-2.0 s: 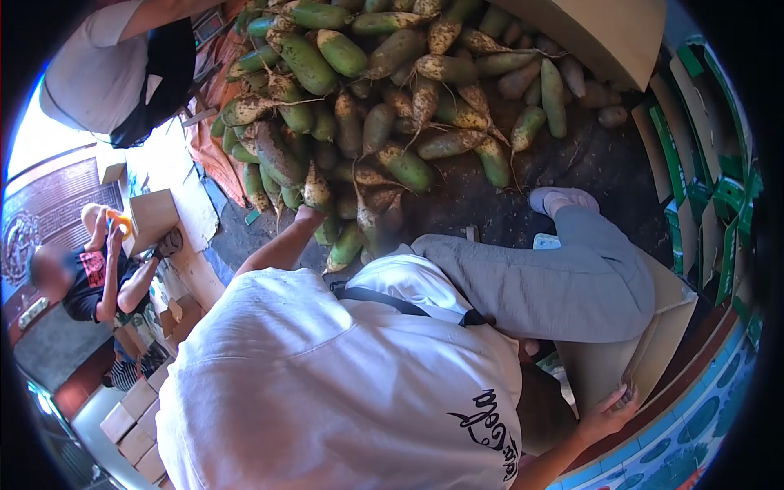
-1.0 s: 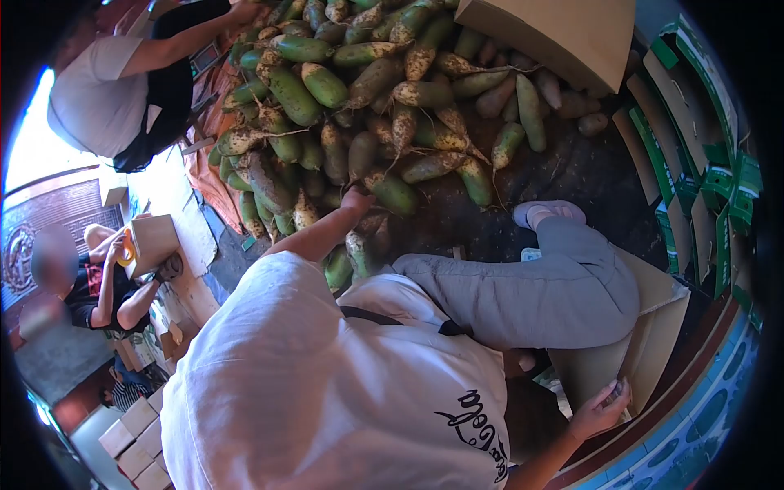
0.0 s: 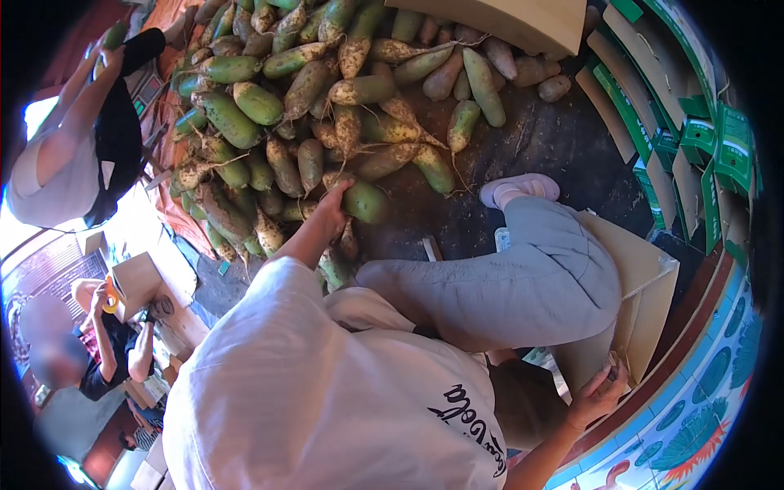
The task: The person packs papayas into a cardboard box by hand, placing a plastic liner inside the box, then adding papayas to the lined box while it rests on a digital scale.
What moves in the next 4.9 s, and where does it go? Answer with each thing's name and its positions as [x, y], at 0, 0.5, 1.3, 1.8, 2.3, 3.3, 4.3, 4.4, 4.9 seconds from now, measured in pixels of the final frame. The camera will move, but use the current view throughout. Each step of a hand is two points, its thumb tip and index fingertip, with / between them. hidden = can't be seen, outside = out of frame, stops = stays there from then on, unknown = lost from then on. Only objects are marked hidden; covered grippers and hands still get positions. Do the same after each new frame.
large green radish with a long root: [361, 200] [399, 144] [549, 167] [605, 172] [645, 240] [681, 260] [714, 220] [712, 218] [724, 267]
left hand: [352, 181]/[354, 186] [406, 160]/[412, 115] [517, 192]/[599, 189] [524, 40]/[533, 19] [650, 95]/[651, 100] [725, 172]/[723, 165] [703, 272]/[688, 257] [697, 260]/[686, 249] [682, 180]/[673, 172]
right hand: [611, 369]/[621, 362] [628, 309]/[645, 297] [566, 264]/[574, 223] [617, 318]/[631, 236] [643, 377]/[649, 297] [672, 372]/[659, 320] [715, 307]/[699, 282] [714, 305]/[696, 283] [713, 352]/[703, 320]

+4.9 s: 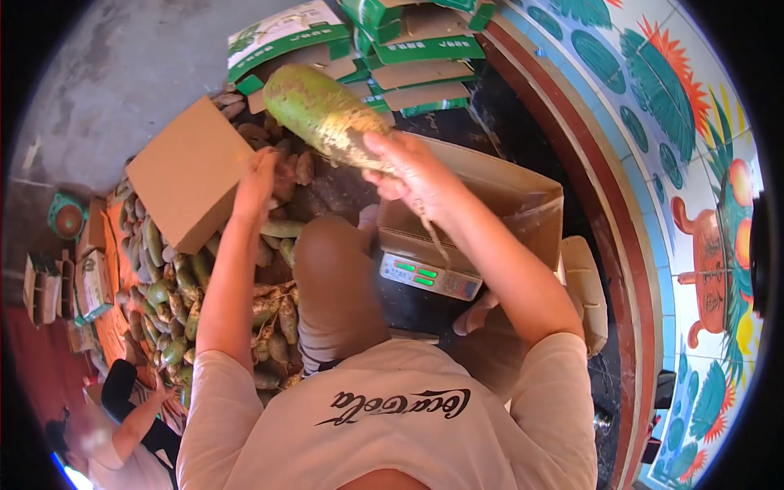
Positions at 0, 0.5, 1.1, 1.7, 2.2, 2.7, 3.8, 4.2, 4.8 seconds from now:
large green radish with a long root: [325, 116] [529, 175] [501, 204] [433, 211] [432, 217] [432, 217] hidden hidden hidden
open brown cardboard box: [480, 208] [480, 208] [463, 224] [463, 222] [463, 229] [463, 234] [479, 202] stops
clear plastic liner: [496, 211] [496, 211] [428, 204] [420, 210] [420, 216] [419, 215] [487, 214] [473, 201] [473, 201]
left hand: [281, 154]/[282, 157] [455, 203]/[445, 167] [462, 284]/[460, 250] [459, 261]/[459, 250] [461, 266]/[460, 251] [465, 273]/[457, 260] [414, 209]/[412, 190] [262, 307]/[259, 307] [282, 323]/[274, 315]
right hand: [370, 132]/[360, 145] [572, 206]/[562, 184] [530, 219]/[531, 190] [452, 237]/[452, 227] [460, 243]/[449, 216] [467, 244]/[456, 236] [470, 221]/[471, 219] [428, 292]/[432, 293] [434, 305]/[434, 302]

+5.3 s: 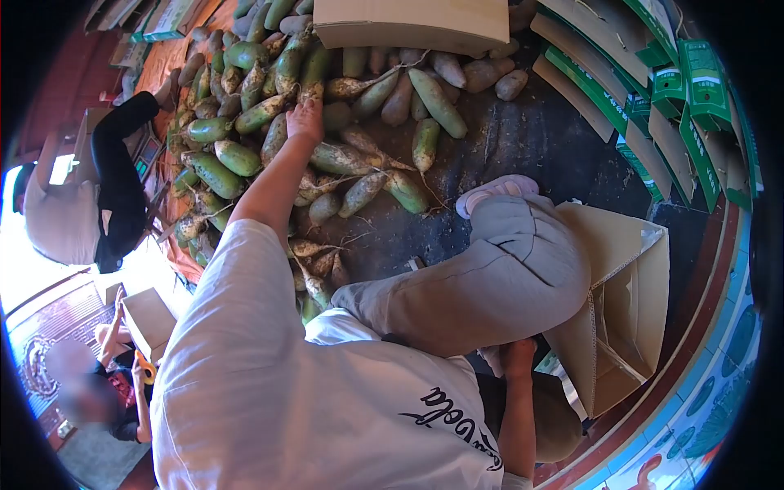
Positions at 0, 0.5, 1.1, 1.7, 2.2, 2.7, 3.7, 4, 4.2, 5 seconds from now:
long green radish with a pale tip: [314, 73] [314, 73] [314, 73] [314, 73] [314, 73] [326, 81] [590, 92] [659, 17] [675, 97] [725, 179]
brownish-green radish: [328, 116] [324, 166] [328, 167] stops
left hand: [317, 125]/[318, 106] [333, 217]/[349, 197] [348, 175]/[348, 155] [331, 139]/[317, 118] [305, 114]/[300, 108] [318, 112]/[319, 122] [392, 248]/[395, 205] [515, 23]/outside unknown
right hand: [505, 337]/[507, 329] [506, 340]/[508, 332] [505, 336]/[508, 326] [507, 332]/[509, 322] [510, 335]/[512, 324] [519, 331]/[524, 319] [533, 148]/[583, 82] unknown

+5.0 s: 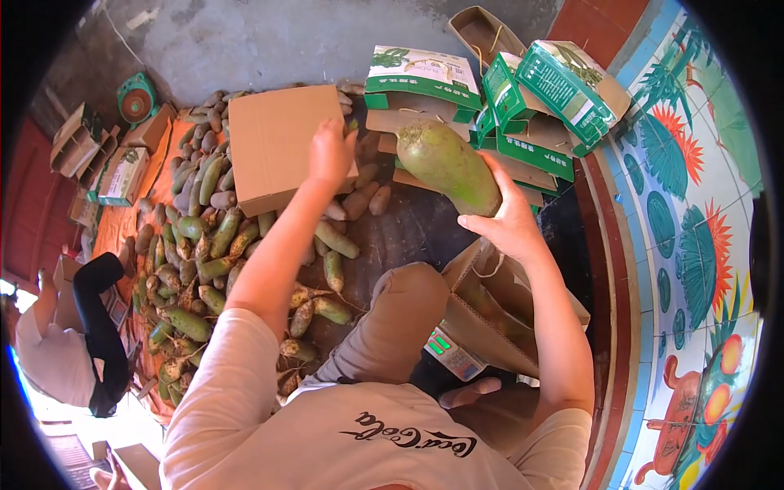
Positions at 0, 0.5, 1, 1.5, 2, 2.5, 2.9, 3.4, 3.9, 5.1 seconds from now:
long green radish with a pale tip: [448, 168] [468, 181] [493, 190] [523, 206] [569, 281] [502, 289] [475, 291] hidden hidden hidden
open brown cardboard box: [505, 309] [505, 309] [505, 309] [505, 309] [505, 309] [507, 310] [512, 307] [506, 291] [498, 296] [500, 289]
clear plastic liner: [500, 294] [500, 294] [500, 294] [500, 294] [500, 294] [484, 276] [482, 274] [508, 276] [493, 291] [499, 296]
left hand: [353, 132]/[343, 133] [420, 151]/[426, 142] [440, 150]/[445, 145] [490, 172]/[489, 168] [496, 225]/[496, 222] [495, 338]/[467, 321] [499, 336]/[475, 319] [502, 333]/[499, 326] [362, 261]/[359, 256] [292, 310]/[293, 297]
right hand: [466, 218]/[478, 153] [486, 228]/[500, 167] [507, 241]/[521, 181] [541, 251]/[560, 199] [592, 305]/[592, 269] [518, 306]/[515, 281] [492, 308]/[494, 288] [495, 304]/[499, 292] [506, 306]/[508, 304] [505, 310]/[510, 306]

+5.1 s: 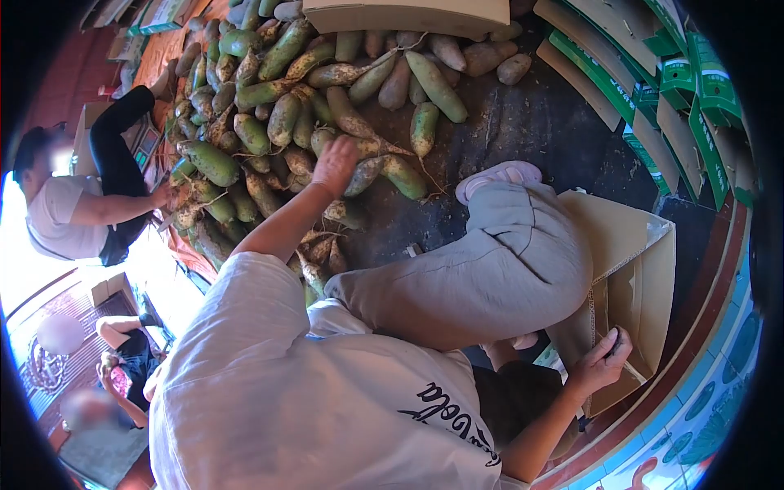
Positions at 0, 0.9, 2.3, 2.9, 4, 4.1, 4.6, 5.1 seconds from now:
small green radish with a dirty tip: [424, 127] [420, 123] [510, 112] [491, 132] [418, 131] stops
plump green radish: [251, 134] [251, 134] [251, 134] [251, 134] [268, 138] [273, 138] [371, 124] [472, 147]
left hand: [351, 166]/[358, 149] [433, 140]/[409, 119] [517, 175]/[436, 74] [382, 84]/[400, 91] [274, 128]/[266, 139] [268, 128]/[276, 135] [340, 108]/[382, 110] [428, 90]/[465, 93]
right hand: [615, 332]/[620, 328] [613, 337]/[617, 331] [558, 210]/[579, 136] [448, 181]/[475, 113] [436, 177]/[428, 162] [441, 182]/[437, 166] [439, 175]/[435, 99] [470, 196]/[496, 138]

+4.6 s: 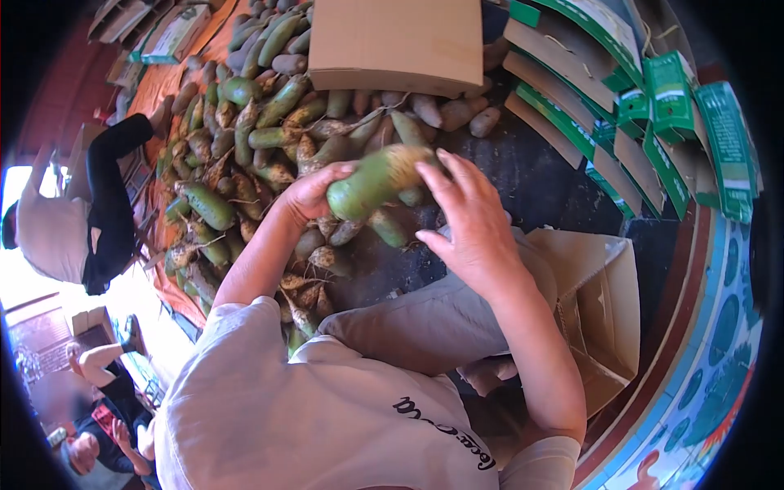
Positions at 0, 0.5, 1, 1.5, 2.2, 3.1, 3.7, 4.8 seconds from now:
plump green radish: [377, 181] [457, 200] [510, 201] [627, 250] [601, 337] [552, 335] hidden hidden
open brown cardboard box: [586, 312] [586, 312] [586, 312] [586, 312] [578, 321] [575, 325] [584, 307] [583, 308]
clear plastic liner: [592, 318] [592, 318] [592, 318] [594, 309] [597, 295] [573, 295] [590, 301] [591, 316]
left hand: [347, 166]/[379, 168] [426, 157]/[450, 157] [468, 137]/[476, 132] [511, 119]/[500, 109] [586, 363]/[585, 323] [560, 395]/[551, 359] [582, 391]/[580, 365] [319, 180]/[301, 174]
right hand: [430, 222]/[431, 164] [455, 237]/[474, 190] [513, 222]/[507, 183] [656, 252]/[612, 239] [596, 349]/[613, 340] [554, 339]/[552, 332] [574, 335]/[573, 334] [589, 352]/[584, 354]

